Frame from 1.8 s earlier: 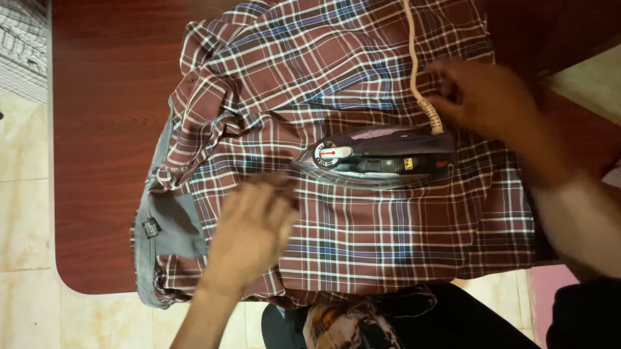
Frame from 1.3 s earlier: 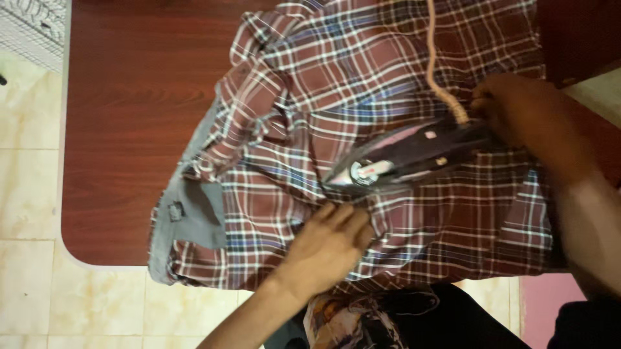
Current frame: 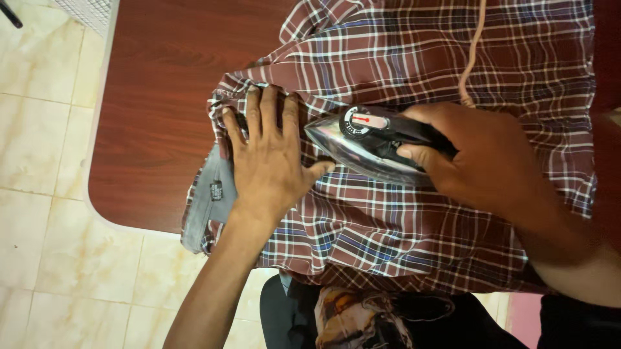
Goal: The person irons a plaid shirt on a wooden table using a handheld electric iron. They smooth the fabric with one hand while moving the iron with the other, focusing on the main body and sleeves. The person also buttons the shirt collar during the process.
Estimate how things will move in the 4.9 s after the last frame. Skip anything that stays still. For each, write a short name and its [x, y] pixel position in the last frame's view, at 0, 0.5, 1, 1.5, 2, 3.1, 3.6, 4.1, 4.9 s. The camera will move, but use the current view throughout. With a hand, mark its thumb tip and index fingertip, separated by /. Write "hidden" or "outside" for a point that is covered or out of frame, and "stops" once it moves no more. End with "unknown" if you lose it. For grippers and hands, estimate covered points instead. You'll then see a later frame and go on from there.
black electric iron: [390, 145] [402, 131] [438, 123] [470, 133] [431, 141] [380, 177] [379, 176] [384, 182] [396, 154]
maroon plaid shirt: [408, 155] [417, 163] [417, 163] [423, 164] [434, 171] [427, 149] [418, 147] [415, 154] [416, 163]
left hand: [332, 169]/[285, 98] [345, 187]/[331, 144] [344, 184]/[331, 145] [403, 216]/[391, 164] [399, 240]/[406, 236] [268, 97]/[264, 60] [286, 118]/[260, 66] [301, 198]/[299, 183] [302, 225]/[301, 213]
right hand: [402, 152]/[402, 118] [415, 132]/[412, 97] [453, 120]/[458, 92] [495, 131]/[490, 103] [476, 153]/[454, 120] [404, 189]/[387, 158] [405, 187]/[388, 156] [407, 198]/[392, 165] [412, 159]/[411, 126]

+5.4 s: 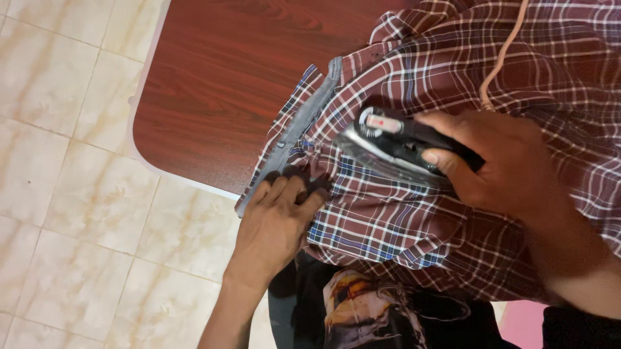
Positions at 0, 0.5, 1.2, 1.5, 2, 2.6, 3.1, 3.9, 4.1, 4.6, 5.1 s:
black electric iron: [408, 148] [388, 133] [386, 135] [403, 121] [351, 152] [329, 135] [328, 145] [393, 115] [404, 125] [574, 152] outside
maroon plaid shirt: [451, 160] [451, 160] [428, 155] [427, 161] stops
left hand: [305, 212]/[320, 193] [297, 185]/[277, 168] [329, 175]/[279, 109] [333, 174]/[286, 104] [318, 191]/[296, 160] [318, 194]/[301, 163] [320, 196]/[306, 165] [311, 184]/[289, 153] [302, 180]/[279, 154] [257, 155]/[231, 131] [329, 179]/[296, 136]
right hand: [428, 154]/[425, 121] [409, 133]/[408, 101] [410, 137]/[415, 103] [422, 118]/[430, 93] [384, 156]/[376, 125] [362, 135]/[356, 105] [365, 145]/[354, 114] [411, 111]/[413, 86] [420, 127]/[416, 99] [604, 147]/[605, 116] outside

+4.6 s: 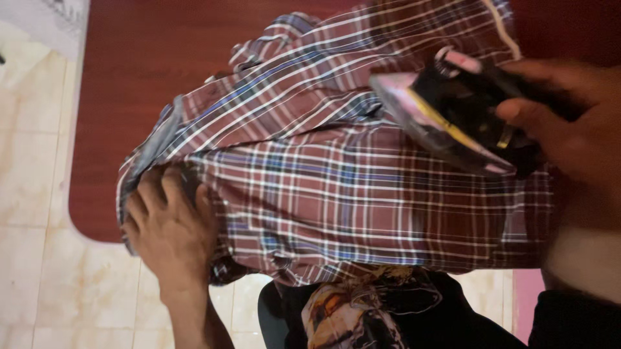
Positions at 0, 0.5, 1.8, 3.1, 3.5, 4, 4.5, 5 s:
black electric iron: [466, 114] [539, 58] [568, 67] stops
maroon plaid shirt: [349, 160] [349, 160] [292, 165] [323, 199] [314, 202] [340, 178] [322, 146] [328, 151]
left hand: [203, 187]/[171, 170] [280, 191]/[240, 158] [240, 39]/[206, 3] [371, 332]/[382, 304] [267, 176]/[267, 144] [195, 77]/[189, 75] [249, 109]/[237, 76] [318, 313]/[308, 298]
right hand: [503, 101]/[498, 72] [565, 48]/[589, 14] [425, 165]/[419, 143] [559, 174]/[511, 172] [440, 186]/[446, 165] [460, 90]/[467, 86] [416, 77]/[434, 14] [424, 287]/[426, 256]

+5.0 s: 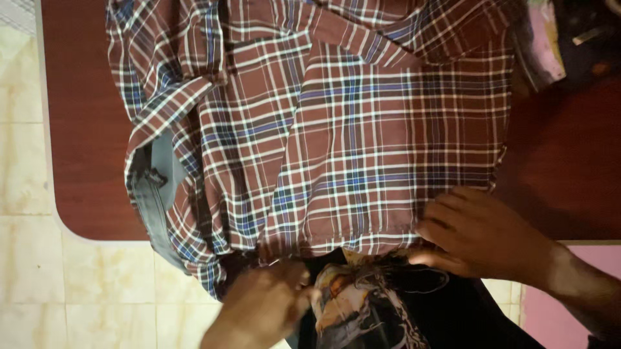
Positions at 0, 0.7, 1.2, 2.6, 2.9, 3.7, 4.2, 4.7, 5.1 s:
maroon plaid shirt: [310, 126] [303, 120] [312, 103] [313, 97] [308, 99] [312, 88] [303, 97] [293, 92] [294, 91]
left hand: [311, 293]/[301, 279] [345, 232]/[345, 222] [318, 180]/[317, 170] [249, 210]/[240, 201] [275, 220]/[265, 209] [118, 217]/[130, 210] [115, 253]/[91, 244] outside outside
right hand: [418, 265]/[421, 232] [432, 178]/[444, 169] [395, 278]/[378, 266] [479, 84]/[464, 86] [463, 95]/[450, 96] [467, 72]/[448, 90] [478, 71]/[461, 80] [499, 70]/[480, 75] [516, 76]/[500, 68]

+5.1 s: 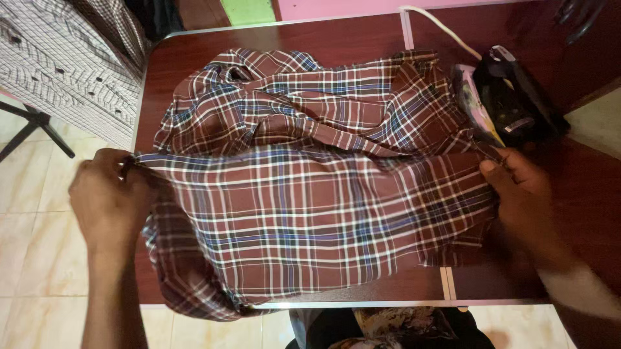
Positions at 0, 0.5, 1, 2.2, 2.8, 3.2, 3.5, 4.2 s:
maroon plaid shirt: [310, 179] [311, 173] [300, 182] [290, 196] [296, 194] [300, 191] [301, 190] [296, 207]
left hand: [126, 166]/[128, 160] [276, 213]/[256, 184] [317, 301]/[336, 289] [357, 177]/[358, 168] [384, 184]/[386, 169] [381, 183]/[389, 170] [400, 183]/[399, 171] [394, 172]/[401, 161]
right hand: [488, 164]/[475, 158] [468, 212]/[504, 160] [484, 283]/[473, 249] [469, 222]/[455, 205] [440, 213]/[432, 205] [456, 237]/[445, 225] [433, 208]/[431, 192] [409, 199]/[406, 189]

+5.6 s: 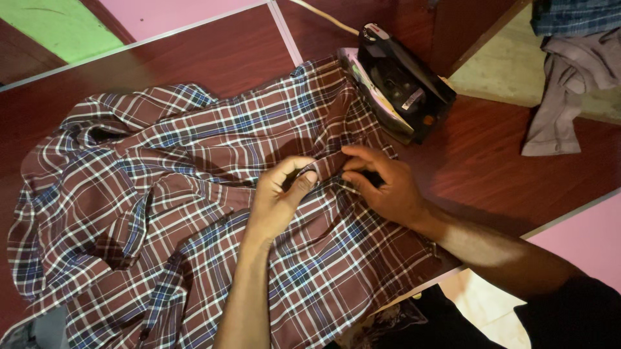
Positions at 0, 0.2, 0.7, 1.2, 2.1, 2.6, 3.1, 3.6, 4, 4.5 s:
maroon plaid shirt: [223, 218] [222, 217] [225, 213] [229, 213] [226, 212] [227, 212] [226, 209] [228, 204] [228, 199] [239, 198]
left hand: [316, 175]/[320, 167] [317, 173]/[318, 165] [328, 175]/[333, 168] [328, 175]/[333, 167] [329, 181]/[329, 172] [327, 180]/[329, 175] [327, 178]/[332, 168] [334, 175]/[330, 169] [304, 172]/[303, 169] [289, 176]/[291, 181]
right hand: [345, 178]/[345, 147] [344, 181]/[346, 152] [342, 180]/[344, 161] [342, 181]/[342, 164] [339, 175]/[336, 166] [337, 178]/[342, 171] [339, 181]/[342, 175] [353, 168]/[353, 157] [377, 153]/[383, 136] [313, 209]/[303, 199]

